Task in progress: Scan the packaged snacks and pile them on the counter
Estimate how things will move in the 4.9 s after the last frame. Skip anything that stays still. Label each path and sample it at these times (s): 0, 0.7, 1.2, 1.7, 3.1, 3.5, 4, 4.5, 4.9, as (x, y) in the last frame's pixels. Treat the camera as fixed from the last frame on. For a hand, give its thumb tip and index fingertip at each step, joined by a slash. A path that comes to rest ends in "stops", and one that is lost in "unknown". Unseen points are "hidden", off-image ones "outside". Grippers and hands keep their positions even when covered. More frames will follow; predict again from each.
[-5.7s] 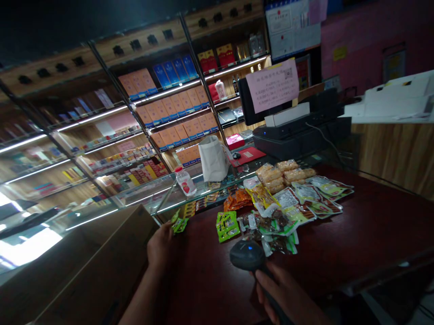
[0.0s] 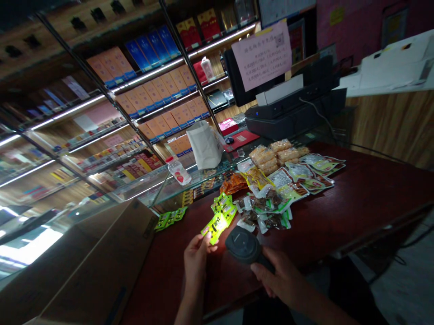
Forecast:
black handheld barcode scanner: hidden (255, 247) (257, 245) (242, 223) (236, 214) (234, 218) (236, 214) (238, 211) (239, 210)
small green snack packet: (215, 228) (222, 215) (226, 217) hidden hidden hidden hidden hidden hidden
small green snack packet: hidden hidden hidden (173, 218) (191, 204) (197, 209) (201, 209) (211, 209) (212, 209)
left hand: (210, 234)/(210, 235) (218, 213)/(216, 216) (223, 219)/(218, 226) (179, 218)/(176, 217) (193, 211)/(190, 208) (199, 215)/(196, 219) (204, 215)/(200, 220) (214, 211)/(214, 215) (195, 212)/(193, 211)

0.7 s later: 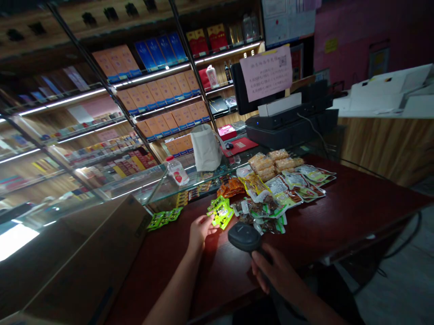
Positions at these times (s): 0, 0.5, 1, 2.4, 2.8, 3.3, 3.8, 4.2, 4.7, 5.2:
black handheld barcode scanner: (252, 248) (255, 246) (242, 224) (235, 215) (233, 219) (235, 215) (237, 212) (238, 212) (237, 212) (234, 217)
small green snack packet: hidden hidden (170, 217) (191, 203) (197, 209) (201, 208) (210, 210) (211, 209) hidden hidden
left hand: (216, 214)/(213, 218) (221, 221)/(215, 228) (176, 218)/(172, 217) (191, 211)/(188, 209) (197, 216)/(194, 220) (203, 215)/(198, 221) (213, 213)/(212, 217) (192, 213)/(190, 212) (161, 219)/(158, 220) (162, 225)/(154, 224)
right hand: (251, 250)/(254, 266) (253, 248)/(256, 262) (238, 226)/(244, 239) (236, 214)/(236, 227) (233, 219)/(236, 229) (235, 213)/(238, 224) (236, 208)/(237, 218) (237, 208)/(237, 218) (236, 209)/(236, 216) (234, 214)/(235, 226)

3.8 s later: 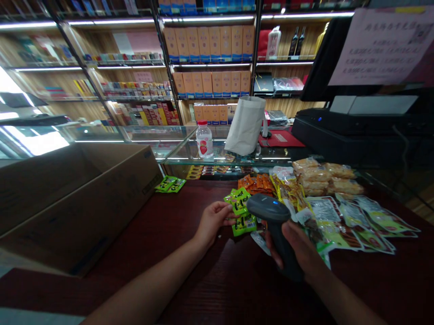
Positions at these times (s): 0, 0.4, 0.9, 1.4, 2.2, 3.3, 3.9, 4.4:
black handheld barcode scanner: (275, 226) (277, 225) (274, 224) (268, 229) (268, 228) (263, 232) (275, 226) (282, 221)
small green snack packet: hidden hidden (169, 183) (166, 184) (219, 204) (222, 202) (223, 200) (241, 210)
left hand: (235, 206)/(229, 208) (207, 193)/(204, 190) (170, 182)/(167, 181) (169, 189)/(162, 185) (222, 212)/(219, 201) (216, 205)/(212, 212) (218, 205)/(214, 210) (236, 214)/(233, 220)
right hand: (279, 222)/(270, 230) (282, 223)/(270, 230) (277, 221)/(266, 226) (272, 228)/(264, 240) (271, 227)/(265, 241) (265, 232)/(259, 243) (277, 223)/(268, 233) (285, 217)/(270, 222)

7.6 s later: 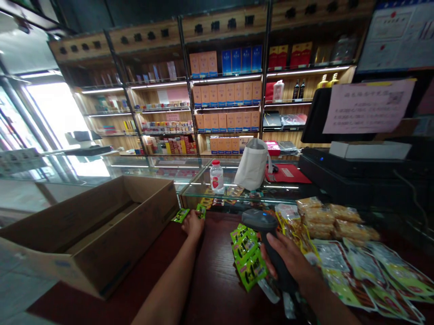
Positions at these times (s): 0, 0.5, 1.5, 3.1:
black handheld barcode scanner: (267, 237) (266, 250) (285, 277) (314, 289)
small green snack packet: (201, 212) (217, 228) (239, 229) hidden
small green snack packet: (180, 216) (180, 216) (180, 216) (211, 233)
left hand: (202, 218)/(200, 214) (210, 231)/(208, 224) (231, 234)/(227, 231) (206, 236)/(211, 227)
right hand: (265, 233)/(264, 249) (262, 250)/(261, 267) (282, 283)/(281, 301) (314, 292)/(304, 313)

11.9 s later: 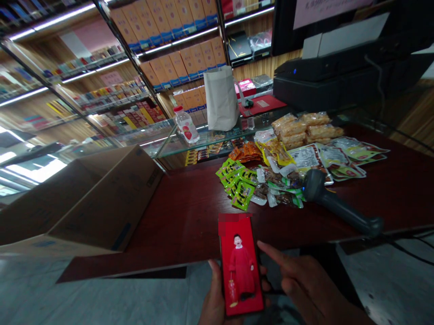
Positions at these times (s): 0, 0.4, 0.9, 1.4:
left hand: (217, 260)/(255, 268) (214, 260)/(250, 260) (214, 262)/(256, 266) (215, 262)/(253, 263)
right hand: (281, 282)/(254, 244) (287, 259)/(271, 236) (291, 245)/(275, 234) (286, 266)/(269, 254)

